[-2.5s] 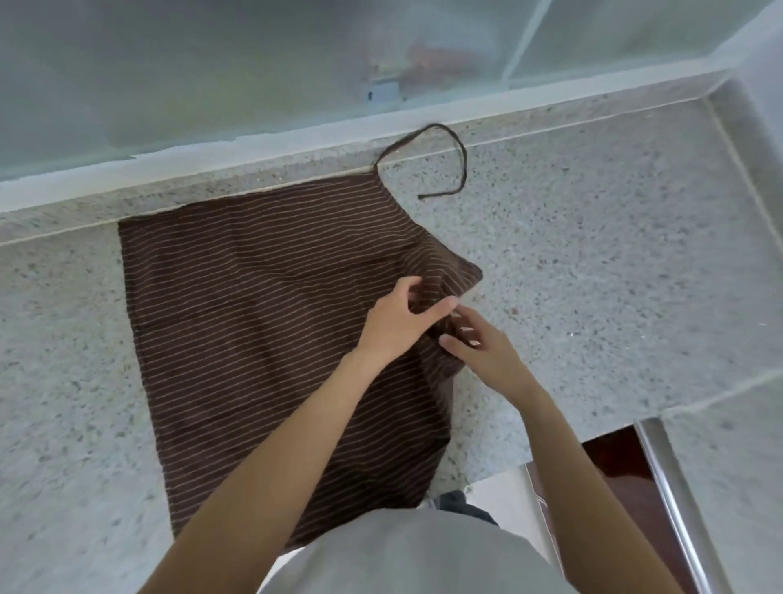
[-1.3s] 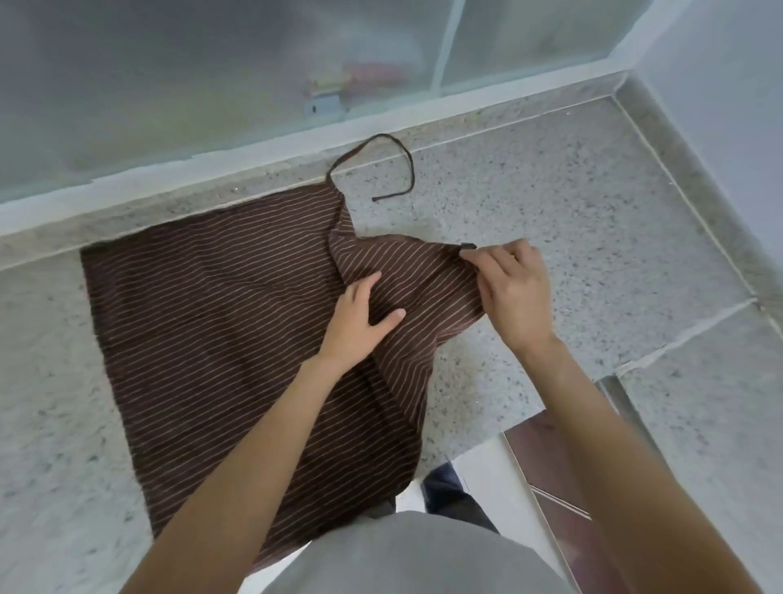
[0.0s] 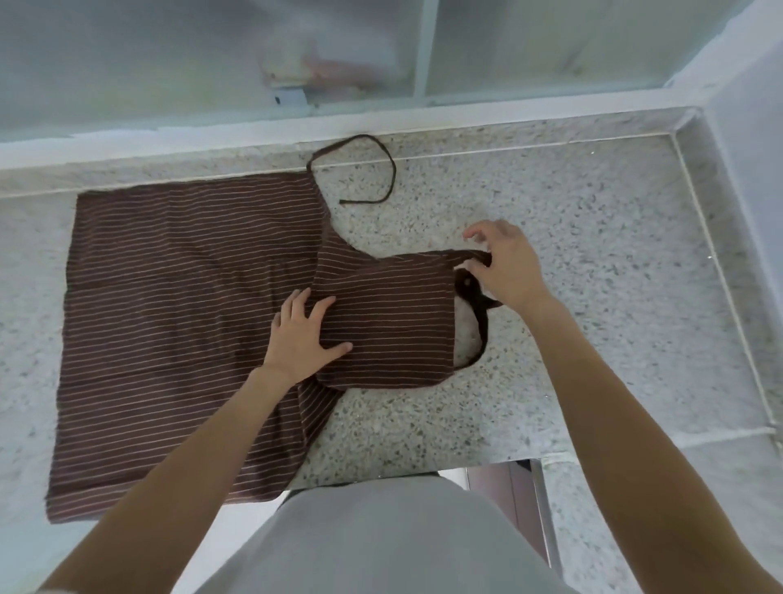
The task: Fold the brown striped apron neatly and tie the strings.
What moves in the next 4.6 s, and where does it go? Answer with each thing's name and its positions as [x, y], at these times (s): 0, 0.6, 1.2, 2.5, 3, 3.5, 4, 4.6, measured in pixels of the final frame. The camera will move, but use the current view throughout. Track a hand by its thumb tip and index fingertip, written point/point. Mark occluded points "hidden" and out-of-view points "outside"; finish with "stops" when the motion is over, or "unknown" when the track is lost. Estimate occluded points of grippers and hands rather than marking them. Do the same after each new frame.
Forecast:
brown striped apron: [239, 331] [248, 326] [277, 324] [263, 343] [218, 364] [208, 347] [126, 414] [120, 439]
left hand: [352, 343]/[333, 294] [426, 360]/[425, 327] [455, 359]/[444, 305] [246, 474]/[247, 460] [205, 517]/[198, 445] [177, 507]/[176, 472] [68, 529]/[98, 502] [49, 532]/[58, 520]
right hand: [467, 263]/[467, 236] [483, 380]/[484, 380] [522, 355]/[534, 321] [311, 485]/[303, 465] [273, 490]/[281, 434] [255, 419]/[265, 411] [119, 501]/[115, 495] [275, 519]/[251, 500]

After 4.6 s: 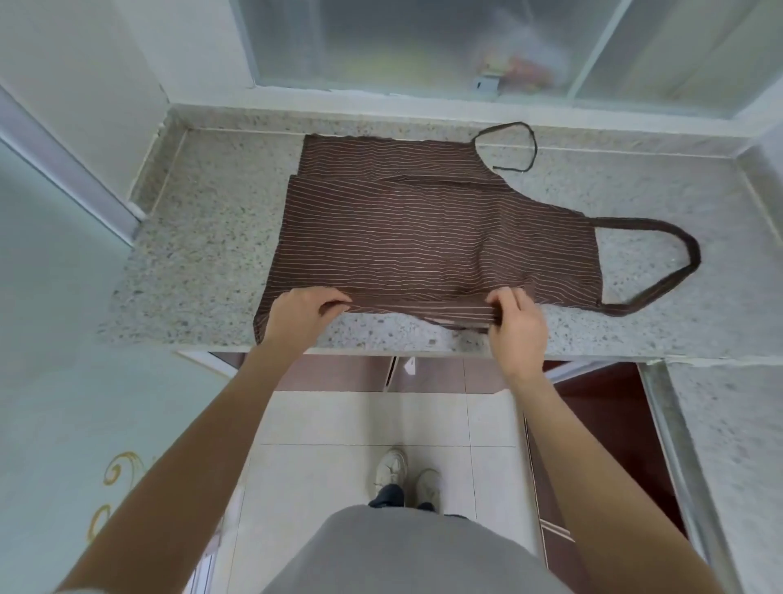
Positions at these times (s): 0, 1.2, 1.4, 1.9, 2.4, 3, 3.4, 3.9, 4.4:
brown striped apron: [416, 239] [434, 292] [440, 299] [442, 286] [417, 206] [406, 228] [402, 230] [405, 231] [391, 237]
left hand: [345, 304]/[347, 300] [324, 396]/[333, 390] [322, 395]/[334, 384] [334, 311]/[324, 315] [325, 134]/[321, 138] [327, 163]/[324, 169] [327, 164]/[321, 166] [424, 197]/[421, 174] [410, 221]/[409, 186]
right hand: [498, 328]/[490, 304] [513, 425]/[504, 408] [525, 413]/[516, 405] [543, 318]/[534, 319] [502, 120]/[499, 130] [455, 161]/[459, 165] [455, 164]/[461, 162] [469, 220]/[480, 221] [506, 156]/[507, 152]

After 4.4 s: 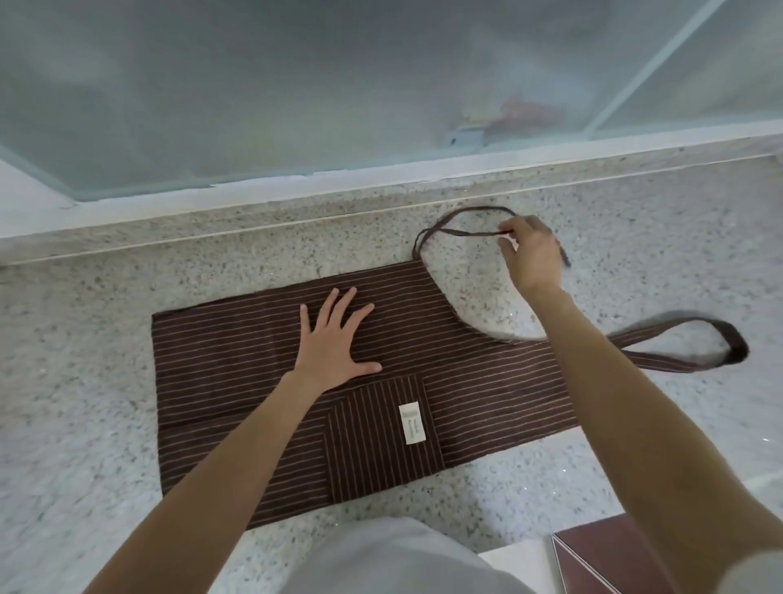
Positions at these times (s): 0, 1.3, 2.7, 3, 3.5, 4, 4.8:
brown striped apron: [361, 398] [382, 427] [336, 387] [333, 386] [356, 387] [364, 388] [381, 390]
left hand: [382, 365]/[370, 301] [379, 500]/[352, 445] [221, 377]/[220, 364] [212, 363]/[214, 356] [369, 378]/[372, 348] [408, 395]/[403, 360] [465, 403]/[426, 342]
right hand: [503, 240]/[502, 228] [409, 514]/[397, 484] [388, 319]/[393, 309] [387, 318]/[397, 309] [465, 360]/[473, 341] [556, 404]/[563, 383] [554, 349]/[572, 302]

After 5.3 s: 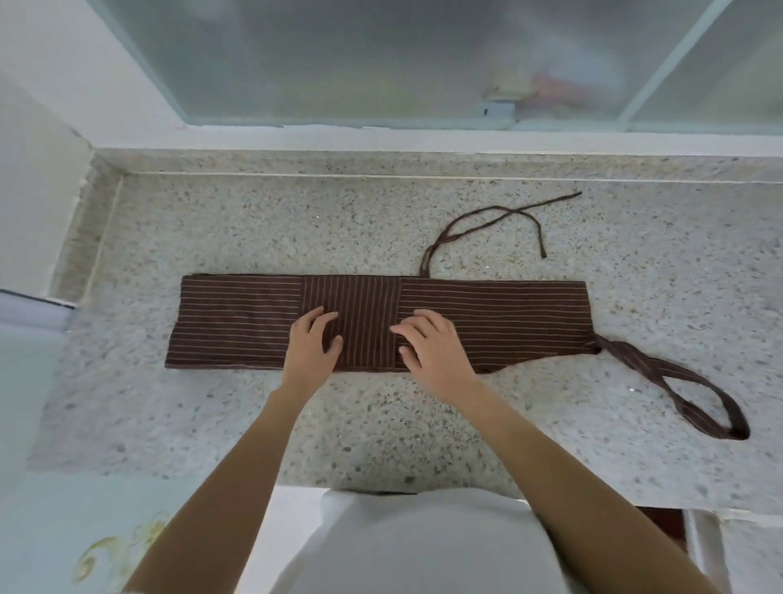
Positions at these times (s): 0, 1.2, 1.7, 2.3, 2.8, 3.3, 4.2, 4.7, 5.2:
brown striped apron: [379, 322] [385, 333] [456, 324] [451, 326] [482, 335] [496, 335] [504, 335] [525, 317] [532, 296]
left hand: [338, 335]/[334, 312] [283, 303]/[285, 303] [501, 379]/[495, 350] [387, 379]/[342, 338] [381, 377]/[398, 344] [392, 385]/[412, 353] [409, 395]/[432, 378] [465, 336]/[466, 328] [505, 239]/[507, 232]
right hand: [405, 345]/[396, 330] [352, 404]/[363, 368] [552, 362]/[552, 348] [486, 321]/[511, 309] [570, 344]/[585, 317] [593, 345]/[600, 316] [536, 394]/[532, 368] [543, 373]/[542, 367] [567, 340]/[568, 345]

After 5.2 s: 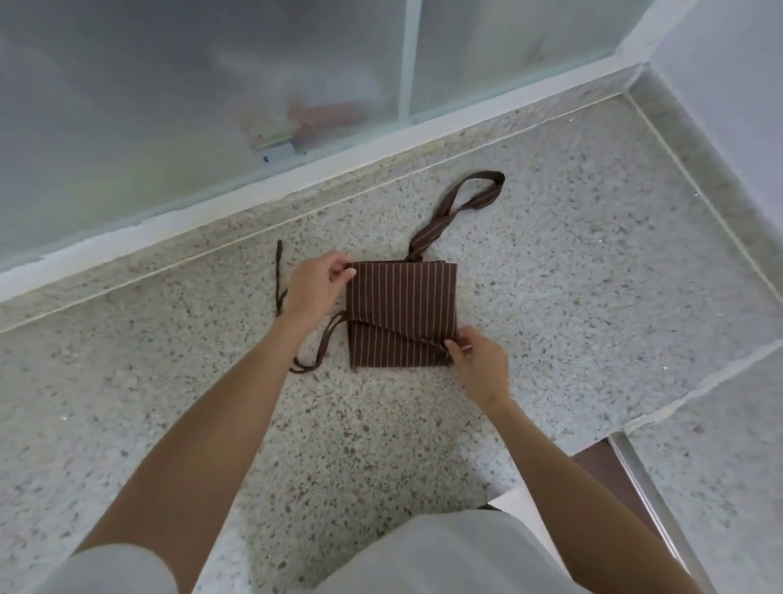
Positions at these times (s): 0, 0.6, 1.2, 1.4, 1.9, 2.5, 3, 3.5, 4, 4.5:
brown striped apron: [403, 314] [398, 308] [399, 304] [397, 286] [390, 295] [374, 371] [377, 368] [377, 385] [383, 401] [427, 340]
left hand: [353, 271]/[353, 262] [354, 267]/[352, 259] [379, 372]/[369, 307] [370, 298]/[354, 285] [346, 278]/[331, 264] [376, 386]/[360, 349] [379, 387]/[358, 345] [373, 407]/[357, 372] [383, 423]/[368, 387] [360, 398]/[363, 395]
right hand: [450, 339]/[455, 342] [450, 323]/[456, 319] [442, 324]/[441, 311] [442, 275]/[444, 277] [436, 296]/[439, 293] [413, 392]/[419, 385] [389, 392]/[379, 341] [396, 400]/[388, 360] [400, 417]/[393, 378] [422, 357]/[427, 346]

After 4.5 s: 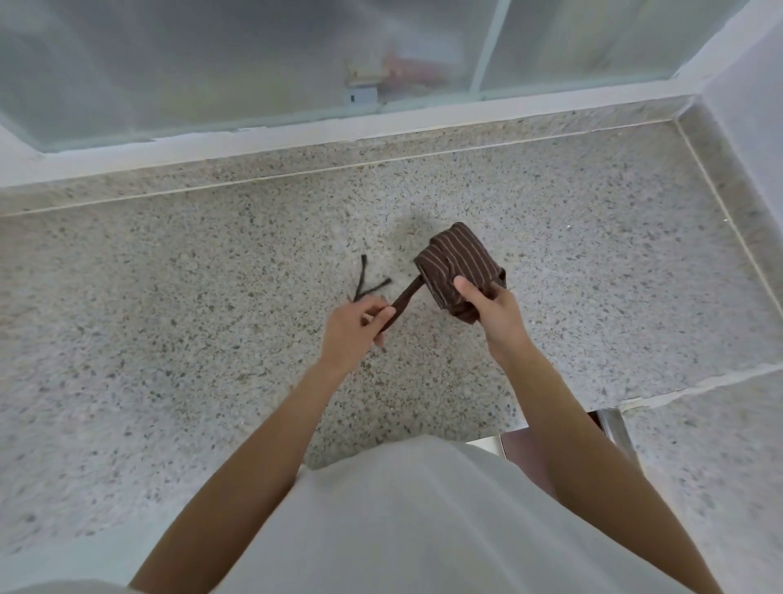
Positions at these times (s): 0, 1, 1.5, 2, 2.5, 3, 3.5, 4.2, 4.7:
brown striped apron: [460, 269] [440, 302] [459, 259] [432, 342] [389, 280] [380, 264] [400, 255] [416, 254] [387, 292]
left hand: [391, 309]/[393, 310] [395, 293]/[407, 278] [411, 306]/[430, 302] [406, 297]/[406, 291] [366, 274]/[366, 269] [364, 267]/[361, 266] [377, 280]/[378, 275] [366, 277]/[366, 278] [363, 266]/[361, 268]
right hand: [455, 280]/[457, 280] [448, 326]/[443, 286] [468, 275]/[468, 242] [434, 348]/[441, 325] [388, 279]/[400, 276] [382, 258]/[394, 267] [398, 275]/[396, 274] [409, 289]/[394, 278] [368, 283]/[373, 279]

